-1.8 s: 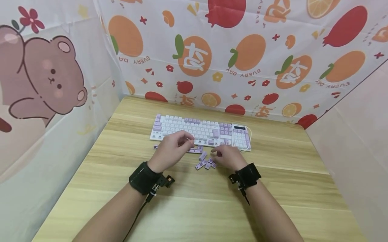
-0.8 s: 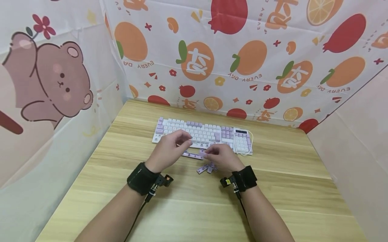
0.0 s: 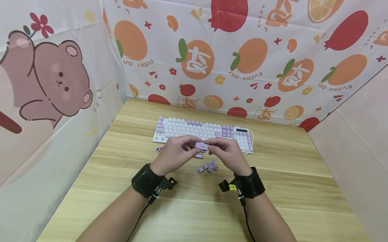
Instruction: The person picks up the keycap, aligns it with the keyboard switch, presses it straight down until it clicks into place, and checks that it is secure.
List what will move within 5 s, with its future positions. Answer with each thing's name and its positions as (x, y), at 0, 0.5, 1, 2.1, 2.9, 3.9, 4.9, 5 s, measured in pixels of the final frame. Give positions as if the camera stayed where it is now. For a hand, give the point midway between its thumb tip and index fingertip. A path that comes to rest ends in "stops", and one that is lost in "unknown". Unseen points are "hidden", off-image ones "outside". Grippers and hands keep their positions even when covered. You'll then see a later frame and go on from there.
wide purple keycap: (201, 146) (202, 153) (203, 150) (207, 147) (216, 140) stops
right hand: (196, 145) (195, 152) (198, 152) (199, 149) (204, 141) stops

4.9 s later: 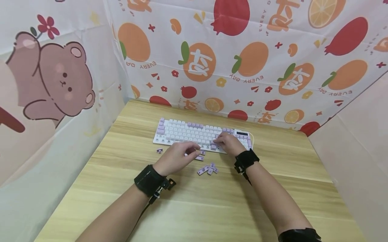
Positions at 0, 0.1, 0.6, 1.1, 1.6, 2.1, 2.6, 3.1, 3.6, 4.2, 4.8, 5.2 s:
purple spacebar keycap: (198, 158) (198, 158) (198, 158) (198, 158) (198, 158) (198, 158) (198, 158) (187, 164) (190, 158) (188, 150) (183, 137) (192, 141)
left hand: (190, 153) (190, 152) (191, 153) (192, 155) (193, 157) (193, 156) (186, 146) (181, 142) (181, 159) (179, 154) (171, 140) (179, 144)
right hand: (205, 143) (205, 143) (206, 144) (206, 145) (205, 145) (205, 148) (190, 157) (184, 171) (187, 158) (201, 144) (199, 145) (197, 136)

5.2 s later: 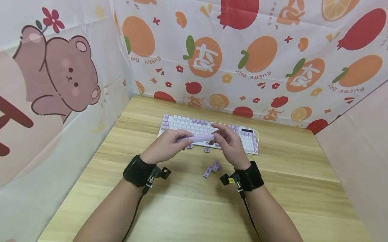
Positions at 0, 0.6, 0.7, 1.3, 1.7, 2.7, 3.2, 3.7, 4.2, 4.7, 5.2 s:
left hand: (184, 141) (182, 137) (182, 137) (181, 136) (181, 135) (169, 139) (169, 138) (169, 139) (171, 142) (169, 139) (180, 148)
right hand: (202, 132) (206, 139) (208, 139) (210, 141) (207, 139) (189, 141) (188, 141) (188, 143) (189, 144) (195, 139) (198, 151)

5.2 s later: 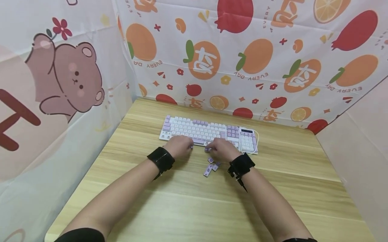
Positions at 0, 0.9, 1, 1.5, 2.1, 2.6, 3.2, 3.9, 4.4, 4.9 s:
small purple keycap: (207, 149) (212, 146) (212, 143) (211, 134) (210, 137) (210, 140) (210, 140) (206, 140) (209, 140) (206, 140)
left hand: (180, 148) (186, 144) (188, 141) (199, 137) (200, 141) (199, 142) (200, 143) (196, 140) (188, 131) (188, 132)
right hand: (198, 151) (200, 153) (199, 148) (202, 137) (197, 141) (200, 145) (198, 146) (199, 144) (199, 143) (195, 143)

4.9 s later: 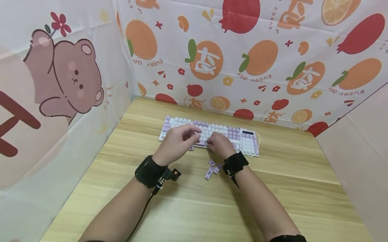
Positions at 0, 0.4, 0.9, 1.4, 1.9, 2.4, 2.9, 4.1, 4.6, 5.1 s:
small purple keycap: (191, 149) (191, 149) (191, 149) (191, 149) (190, 148) (191, 152) (197, 156) (208, 146) (205, 145) (185, 129)
left hand: (190, 136) (191, 137) (191, 138) (189, 136) (186, 133) (186, 134) (188, 136) (199, 145) (196, 146) (177, 130)
right hand: (196, 145) (197, 147) (196, 147) (197, 150) (180, 154) (178, 159) (181, 160) (194, 146) (193, 149) (202, 147)

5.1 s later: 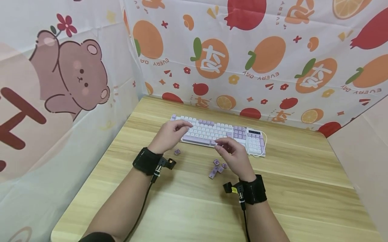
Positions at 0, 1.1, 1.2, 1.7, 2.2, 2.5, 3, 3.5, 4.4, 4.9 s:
small purple keycap: (189, 127) (180, 136) (181, 136) (182, 137) hidden hidden hidden (181, 135) hidden hidden
small purple keycap: (224, 165) (224, 165) (224, 165) (224, 165) (224, 165) (224, 165) (224, 165) (224, 165) (222, 162) (225, 146)
left hand: (180, 128) (169, 135) (170, 135) (170, 136) (176, 137) (174, 139) (172, 139) (191, 147) (200, 141) (210, 146)
right hand: (205, 145) (204, 148) (204, 148) (202, 150) (201, 150) (201, 150) (214, 146) (214, 163) (211, 164) (210, 146)

